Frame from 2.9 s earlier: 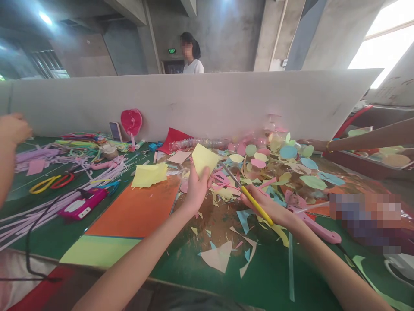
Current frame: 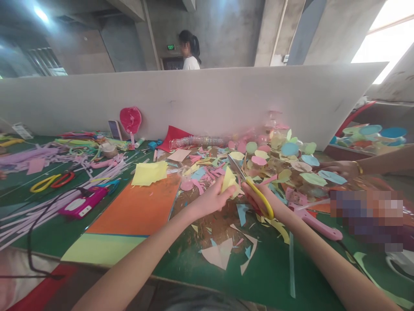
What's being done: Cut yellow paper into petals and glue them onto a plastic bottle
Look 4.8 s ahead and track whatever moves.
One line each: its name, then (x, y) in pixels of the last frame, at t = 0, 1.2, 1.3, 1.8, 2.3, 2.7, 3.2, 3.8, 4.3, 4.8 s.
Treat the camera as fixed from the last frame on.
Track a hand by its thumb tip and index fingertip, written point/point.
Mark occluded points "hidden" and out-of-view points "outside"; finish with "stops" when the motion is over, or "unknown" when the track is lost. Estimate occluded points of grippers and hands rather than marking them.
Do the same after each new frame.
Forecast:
small yellow paper piece: (228, 180) (231, 182) (232, 182) (230, 182) (234, 182) (235, 180) (235, 182) (239, 191) (240, 192) (240, 185)
scissors with yellow and red handles: (251, 186) (244, 197) stops
left hand: (235, 188)/(230, 183) (227, 179)/(230, 182) (227, 182)/(230, 187) (229, 182)/(230, 185) (234, 186)/(235, 186) (236, 186)/(236, 189) (235, 187)/(235, 194) (237, 192)/(238, 197) (239, 194)/(237, 201) (234, 190)/(233, 195)
right hand: (240, 186)/(253, 201) (244, 195)/(246, 190) (245, 196)/(247, 190) (239, 193)/(233, 186) (239, 188)/(238, 193) (239, 184)/(240, 191) (237, 185)/(242, 187) (239, 183)/(244, 192) (241, 182)/(246, 190) (233, 189)/(236, 192)

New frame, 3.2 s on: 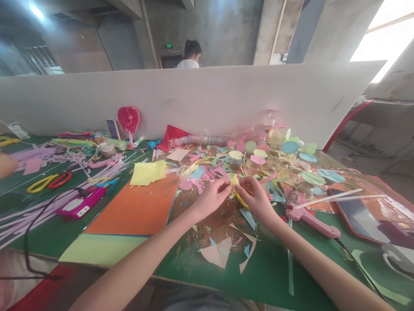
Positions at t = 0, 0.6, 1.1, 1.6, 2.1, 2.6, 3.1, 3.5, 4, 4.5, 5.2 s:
small yellow paper piece: (234, 181) (237, 190) (239, 192) (238, 185) (236, 180) (234, 178) (227, 176) (234, 181) (228, 178) (226, 175) (222, 177)
scissors with yellow and red handles: (241, 199) (241, 199) (241, 199) (241, 199) (241, 199) (241, 199) (241, 199) (241, 199) (241, 199) (245, 194) (242, 189)
left hand: (233, 186)/(234, 193) (236, 191)/(237, 196) (237, 193)/(235, 200) (232, 189)/(232, 195) (231, 185)/(229, 192) (230, 183)/(227, 190) (224, 177)/(220, 184) (231, 184)/(230, 189) (223, 180)/(224, 179) (222, 178)/(222, 179) (219, 173)/(218, 175)
right hand: (236, 184)/(240, 186) (237, 182)/(242, 191) (239, 181)/(244, 189) (231, 188)/(235, 191) (234, 186)/(245, 195) (236, 185)/(236, 183) (243, 181)/(239, 183) (236, 185)/(243, 195) (246, 186)/(247, 191) (245, 195)/(248, 192) (244, 189)/(247, 189)

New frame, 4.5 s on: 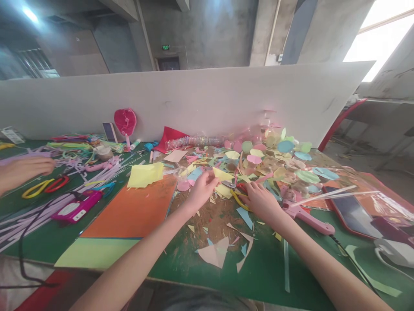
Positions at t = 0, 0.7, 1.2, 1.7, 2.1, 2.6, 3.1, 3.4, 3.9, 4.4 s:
small yellow paper piece: (223, 175) (219, 177) (211, 165) (208, 163) (207, 162) (209, 166) (219, 172) (216, 166) stops
scissors with yellow and red handles: (240, 194) (237, 189) (244, 185) (241, 190) (240, 192) (239, 191) (244, 189) (244, 186) (237, 194) (236, 195)
left hand: (219, 178)/(219, 179) (215, 174)/(215, 175) (211, 170)/(209, 170) (206, 167)/(205, 168) (205, 165)/(204, 166) (213, 170)/(210, 173) (216, 176)/(215, 175) (215, 174)/(213, 175) stops
right hand: (242, 194)/(246, 192) (241, 189)/(244, 188) (234, 188)/(243, 192) (233, 192)/(244, 197) (231, 199)/(242, 201) (231, 196)/(242, 200) (233, 189)/(239, 195) (234, 187)/(241, 196) (228, 198)/(240, 203) (227, 199)/(241, 203)

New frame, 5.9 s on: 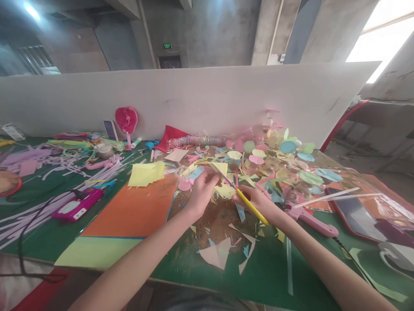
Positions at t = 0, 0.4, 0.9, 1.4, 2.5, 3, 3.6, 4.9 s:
small yellow paper piece: (220, 169) (224, 172) (221, 182) (224, 181) (217, 178) (225, 183) (231, 185) (227, 183)
scissors with yellow and red handles: (242, 195) (241, 194) (250, 185) (249, 188) (239, 192) (244, 196) stops
left hand: (220, 175)/(219, 178) (223, 177)/(223, 180) (214, 175)/(207, 172) (222, 184)/(223, 181) (221, 181)/(217, 177) (231, 190)/(226, 175) (226, 184)/(224, 185) (225, 184)/(223, 177)
right hand: (229, 198)/(242, 202) (228, 197)/(242, 202) (236, 183)/(250, 195) (235, 185)/(249, 196) (233, 191)/(234, 183) (237, 187)/(230, 185) (237, 184)/(237, 187) (235, 184)/(238, 200)

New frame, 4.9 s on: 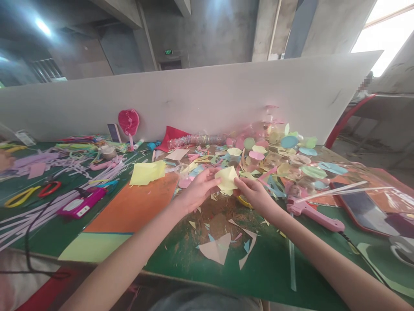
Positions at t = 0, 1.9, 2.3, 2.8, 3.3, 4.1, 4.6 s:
small yellow paper piece: (226, 179) (218, 208) stops
clear plastic bottle piece with pink petal: (185, 179) (183, 170) (182, 170) hidden hidden (183, 168) (182, 167)
pair of white glue sticks: (340, 190) (340, 190) (340, 190) (340, 190) (353, 180) (351, 185) (372, 191)
left hand: (223, 179)/(221, 172) (190, 180)/(183, 175) (189, 179)/(182, 173) unknown
right hand: (233, 178)/(237, 195) (315, 222)/(316, 215) (322, 216)/(319, 205) (335, 206)/(310, 193) (337, 204)/(315, 199) (341, 196)/(335, 186) (334, 193)/(344, 202)

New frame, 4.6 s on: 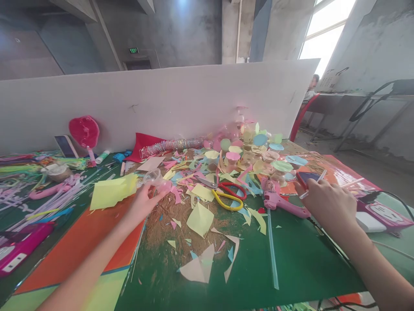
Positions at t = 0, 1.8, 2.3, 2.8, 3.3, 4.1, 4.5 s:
pink hot glue gun: (278, 200) (276, 200) (278, 193) (290, 180) (238, 175) (234, 186) (235, 186)
clear plastic bottle piece with pink petal: (156, 181) (154, 181) (155, 182) (161, 182) (181, 187) (195, 197) (195, 197)
left hand: (168, 189)/(163, 184) (168, 188)/(161, 184) (169, 189)/(162, 185) (171, 192)/(165, 185) (185, 201)/(181, 192) (193, 212)/(188, 203) (193, 212)/(189, 203)
right hand: (301, 185)/(309, 191) (284, 207)/(285, 205) (283, 202)/(284, 202) (277, 189)/(291, 208) (228, 184)/(246, 201) (224, 197)/(247, 209) (225, 197)/(249, 210)

